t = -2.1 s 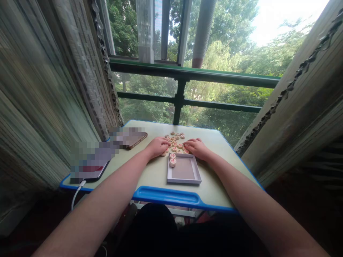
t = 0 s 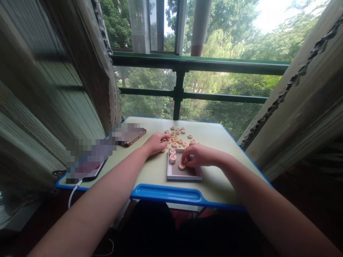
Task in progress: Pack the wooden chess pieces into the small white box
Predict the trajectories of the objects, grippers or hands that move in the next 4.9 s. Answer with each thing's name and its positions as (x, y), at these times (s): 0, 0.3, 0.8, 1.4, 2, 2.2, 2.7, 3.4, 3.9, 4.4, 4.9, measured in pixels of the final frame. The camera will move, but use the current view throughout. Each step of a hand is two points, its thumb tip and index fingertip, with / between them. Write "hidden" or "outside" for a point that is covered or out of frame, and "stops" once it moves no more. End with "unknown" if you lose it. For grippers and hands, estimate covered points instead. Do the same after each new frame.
round wooden chess piece with red character: (182, 166) (180, 168) (177, 166) (174, 165) (172, 167) stops
left hand: (166, 142)/(170, 139) (164, 142)/(170, 141) (164, 142)/(169, 141) (165, 142)/(170, 142) (165, 142)/(170, 142) (165, 141)/(169, 138) (157, 138)/(159, 134) (157, 142)/(158, 141) (160, 143)/(161, 143) (158, 146)/(162, 145) (155, 151)/(162, 146)
right hand: (188, 165)/(183, 165) (184, 169)/(183, 166) (180, 167)/(181, 165) (178, 166)/(181, 165) (184, 151)/(184, 156) (189, 143)/(188, 147) (191, 140)/(188, 141) (195, 137)/(190, 138) (191, 151)/(186, 150) (191, 151)/(185, 151) (195, 154)/(185, 153)

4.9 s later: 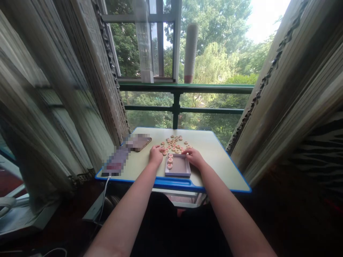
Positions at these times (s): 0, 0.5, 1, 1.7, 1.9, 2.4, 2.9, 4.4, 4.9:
left hand: (159, 154)/(164, 151) (165, 151)/(163, 152) stops
right hand: (188, 156)/(181, 155) (188, 155)/(183, 155) (183, 155)/(180, 154) (187, 156)/(183, 156) (187, 156)/(183, 156) (185, 156)/(182, 151) (174, 172)/(173, 156) (175, 165)/(176, 164) (173, 165)/(176, 165)

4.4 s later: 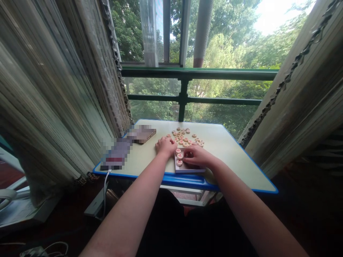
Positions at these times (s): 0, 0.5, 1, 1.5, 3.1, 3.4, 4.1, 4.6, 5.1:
right hand: (184, 159)/(185, 159) (182, 159)/(185, 159) (181, 158)/(185, 159) (183, 157)/(184, 158) (182, 161)/(183, 160) (184, 151)/(187, 152) (177, 163)/(179, 161) stops

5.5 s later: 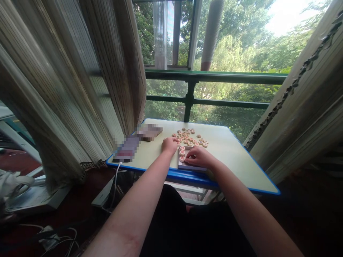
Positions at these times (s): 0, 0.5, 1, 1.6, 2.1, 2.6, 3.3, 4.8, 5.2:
round wooden chess piece with red character: hidden hidden hidden hidden (198, 144) (198, 144) (198, 144) (183, 155) (183, 155)
left hand: (175, 145)/(179, 142) (173, 143)/(176, 139) (176, 143)/(178, 139) (178, 133)/(182, 132) (177, 136)/(183, 133) (179, 139)/(186, 141) (177, 136)/(182, 137) (183, 137)/(181, 140) (183, 135)/(183, 136)
right hand: (185, 160)/(186, 161) (188, 152)/(191, 156) (196, 134)/(193, 135) (198, 140)/(195, 142) (198, 144)/(197, 145) (200, 145)/(198, 144) (200, 143)/(197, 142) (184, 159)/(185, 158) (184, 158)/(184, 158)

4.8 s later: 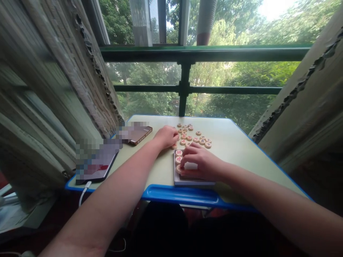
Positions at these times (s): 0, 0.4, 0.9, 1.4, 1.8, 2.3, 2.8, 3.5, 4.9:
round wooden chess piece with red character: (180, 168) (179, 168) (186, 158) stops
round wooden chess piece with red character: hidden hidden hidden hidden (175, 131) (188, 130) (194, 134) (194, 162) (185, 165)
left hand: (179, 136)/(176, 140) (179, 134)/(179, 135) (174, 135)/(178, 136) (180, 137)/(178, 135) (177, 134)/(176, 133) (190, 131)/(186, 127) (194, 137)/(193, 132) (185, 134)/(183, 136) (181, 133)/(178, 137)
right hand: (181, 172)/(183, 169) (182, 170)/(181, 168) (186, 157)/(186, 159) (191, 153)/(185, 152) (195, 147)/(188, 149) (196, 141)/(191, 139) (196, 138)/(194, 134) (198, 164)/(195, 160) (190, 164)/(191, 162)

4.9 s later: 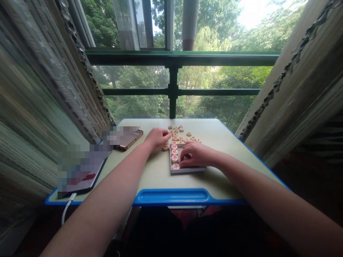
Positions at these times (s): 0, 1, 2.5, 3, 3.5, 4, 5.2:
left hand: (171, 135)/(169, 139) (170, 135)/(168, 139) (159, 130)/(161, 123) (164, 133)/(168, 133) (160, 137)/(163, 131) (160, 133)/(161, 134) (165, 136)/(167, 135)
right hand: (180, 165)/(181, 163) (182, 145)/(182, 146) (187, 137)/(184, 137) (186, 137)/(184, 140) (187, 136)/(184, 140) (187, 137)/(184, 140) (183, 149)/(179, 150)

